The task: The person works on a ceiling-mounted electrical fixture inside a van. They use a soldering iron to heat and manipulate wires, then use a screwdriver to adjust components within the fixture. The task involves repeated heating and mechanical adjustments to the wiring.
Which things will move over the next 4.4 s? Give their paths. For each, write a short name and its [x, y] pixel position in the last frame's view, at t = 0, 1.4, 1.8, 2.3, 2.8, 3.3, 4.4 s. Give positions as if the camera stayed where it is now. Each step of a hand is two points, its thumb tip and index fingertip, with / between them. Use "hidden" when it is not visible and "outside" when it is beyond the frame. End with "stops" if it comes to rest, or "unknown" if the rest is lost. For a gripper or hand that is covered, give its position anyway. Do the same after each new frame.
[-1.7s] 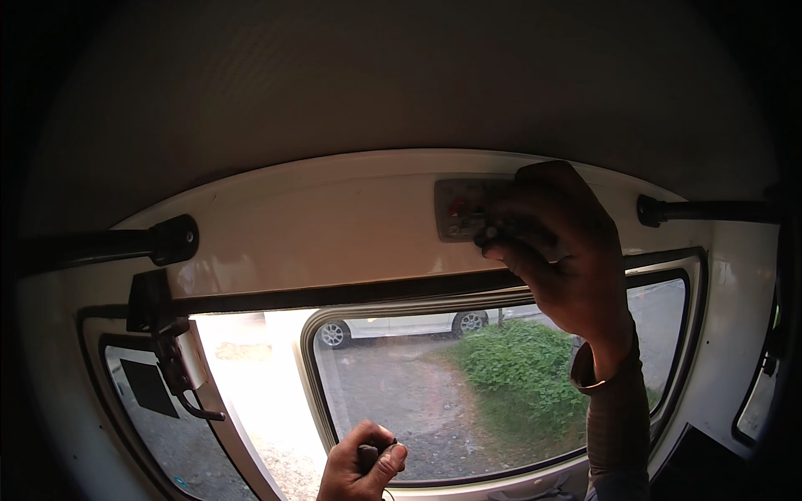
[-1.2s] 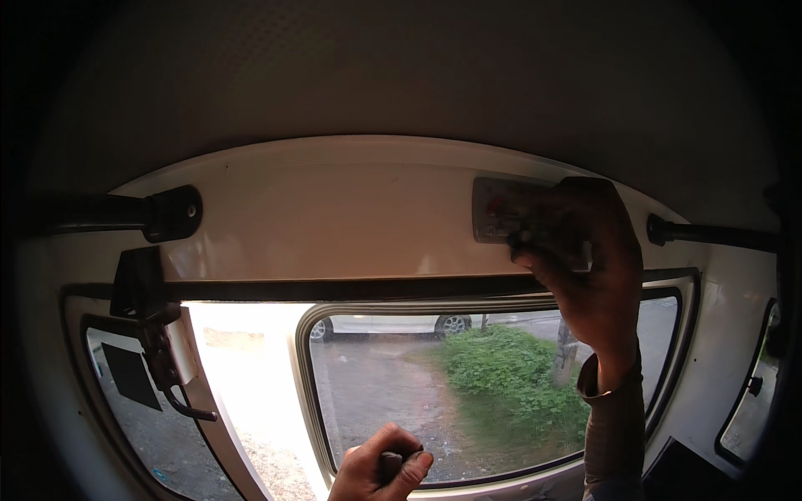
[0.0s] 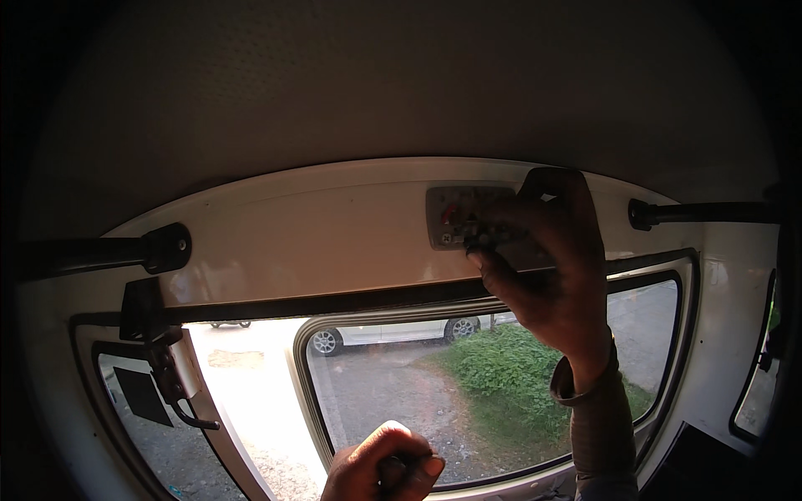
pointed test-light probe with bulb: hidden [445, 462] [522, 418] [481, 440] [517, 439] [496, 442] [496, 446]
red-handled alligator clamp: [391, 472] hidden [418, 421] [470, 439] [353, 435] [409, 251] [388, 228]
left hand: [426, 458]/[423, 455] [459, 394]/[453, 380] [459, 385]/[438, 344] [505, 461]/[433, 379] [394, 456]/[358, 373] [359, 268]/[408, 196] [355, 232]/[413, 181]
right hand: [488, 255]/[491, 211] [496, 394]/[510, 332] [503, 435]/[498, 405] [466, 466]/[479, 433] [532, 433]/[482, 410] [489, 447]/[465, 425] [489, 448]/[469, 433]

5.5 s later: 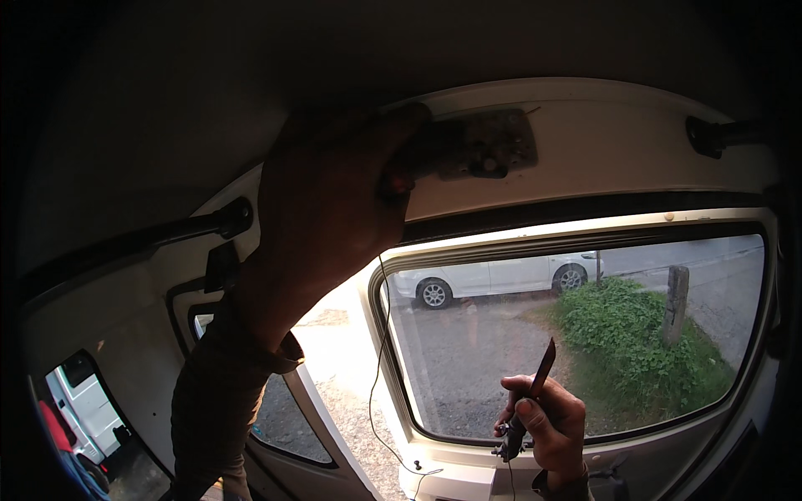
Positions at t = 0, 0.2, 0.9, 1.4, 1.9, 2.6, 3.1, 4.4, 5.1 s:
pointed test-light probe with bulb: [529, 402] [529, 400] [553, 386] [642, 348] [631, 316] [629, 290] [636, 274] [630, 260] [632, 260]
red-handled alligator clamp: [405, 163] [404, 161] [394, 155] [422, 148] hidden hidden [377, 195] hidden hidden
left hand: [378, 176]/[423, 118] [378, 173]/[419, 114] [388, 195]/[399, 111] [454, 188]/[445, 101] [472, 127]/[486, 97] [535, 121]/[539, 98] [514, 115]/[518, 98] [516, 137]/[529, 116] [488, 113]/[503, 89]
right hand: [520, 406]/[508, 389] [520, 401]/[508, 380] [557, 392]/[535, 374] [629, 353]/[620, 305] [568, 254]/[571, 222] [548, 202]/[566, 171] [546, 195]/[565, 161] [539, 184]/[552, 151] [540, 191]/[553, 158]

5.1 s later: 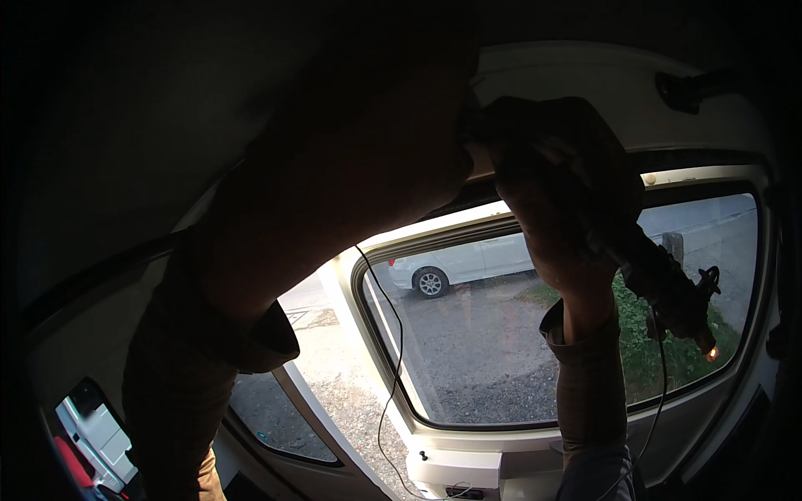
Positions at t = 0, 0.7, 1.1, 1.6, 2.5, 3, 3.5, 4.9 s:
left hand: [432, 92]/[446, 65] [421, 100]/[440, 75] [434, 94]/[457, 82] [436, 121]/[443, 82] [470, 147]/[467, 93] [453, 137]/[454, 97] [462, 156]/[461, 99] [433, 148]/[446, 104]
right hand: [497, 164]/[507, 128] [496, 163]/[506, 126] [498, 161]/[506, 125] [497, 154]/[502, 117] [492, 160]/[498, 123] [491, 160]/[492, 123] [489, 162]/[490, 126] [482, 161]/[486, 130]

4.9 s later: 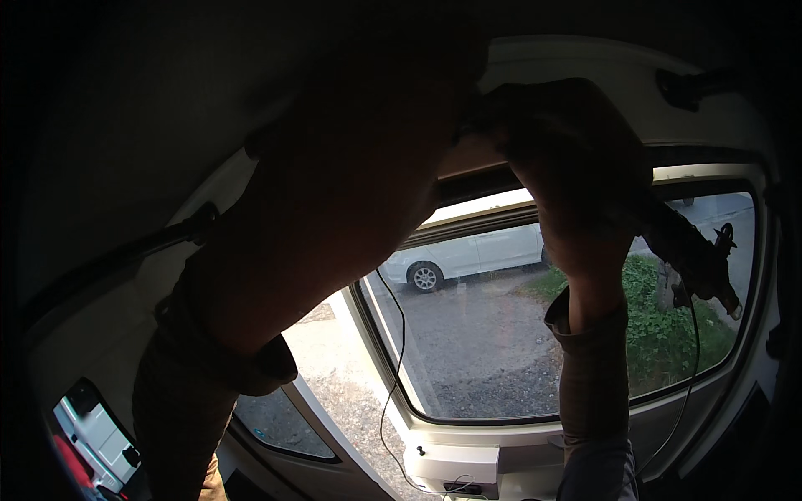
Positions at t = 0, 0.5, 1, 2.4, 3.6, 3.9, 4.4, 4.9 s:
pointed test-light probe with bulb: [624, 203] [626, 199] [629, 204] [640, 201] [646, 195] [646, 198] stops
left hand: [443, 135]/[458, 91] [425, 143]/[448, 103] [404, 126]/[434, 97] [441, 118]/[473, 82] [493, 137]/[486, 62] [461, 128]/[481, 70] [464, 115]/[481, 70] [466, 111]/[477, 77]
right hand: [493, 148]/[499, 118] [493, 144]/[499, 114] [488, 143]/[489, 117] [493, 128]/[497, 110] [502, 122]/[502, 120] [502, 124]/[501, 120] [503, 130]/[501, 121] [517, 136]/[516, 124]

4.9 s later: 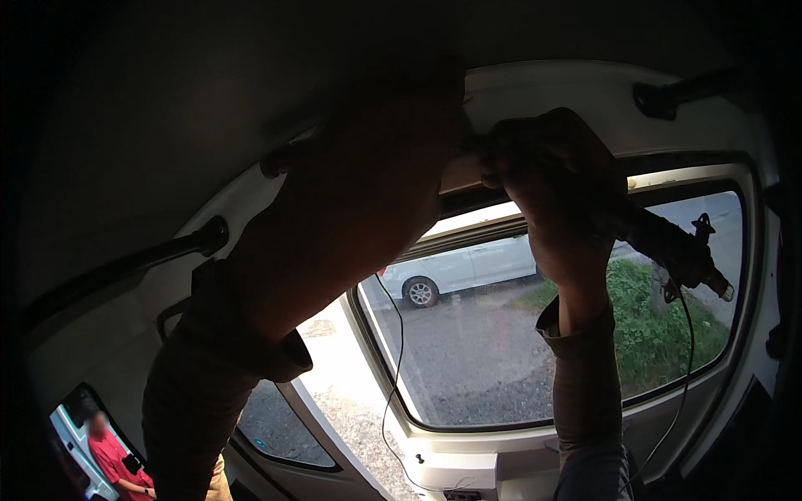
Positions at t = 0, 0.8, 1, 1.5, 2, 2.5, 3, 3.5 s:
pointed test-light probe with bulb: [612, 214] [604, 217] [610, 209] [608, 203] [600, 198] [594, 187] [592, 174] [590, 184]
left hand: [454, 142]/[463, 114] [468, 153]/[461, 123] [459, 144]/[451, 119] [429, 164]/[451, 118] [361, 172]/[376, 97] [465, 254]/[437, 145] [476, 227]/[432, 133] [456, 228]/[429, 142]
right hand: [497, 163]/[495, 153] [483, 176]/[480, 153] [491, 165]/[487, 147] [490, 153]/[490, 133] [477, 150]/[479, 133] [492, 145]/[495, 122] [494, 138]/[489, 122] [487, 142]/[487, 124]

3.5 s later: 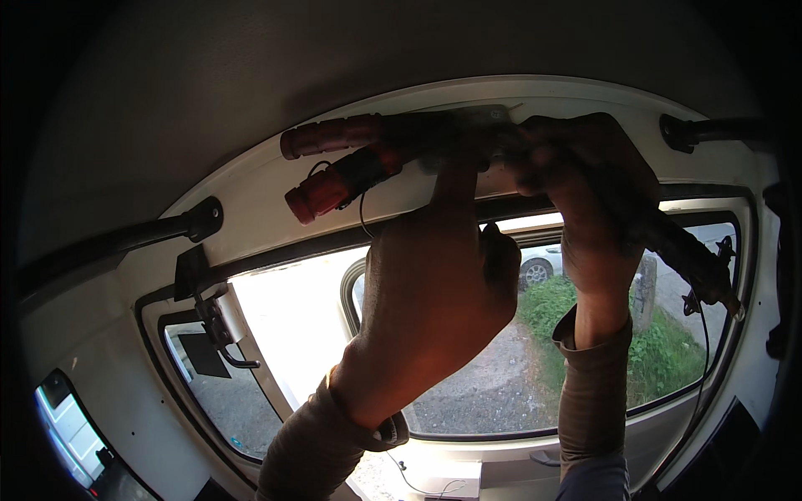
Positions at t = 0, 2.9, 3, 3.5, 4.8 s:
left hand: [487, 243]/[472, 150] outside outside outside [459, 145]/[454, 102]
right hand: [539, 161]/[540, 141] outside outside outside [540, 118]/[530, 111]

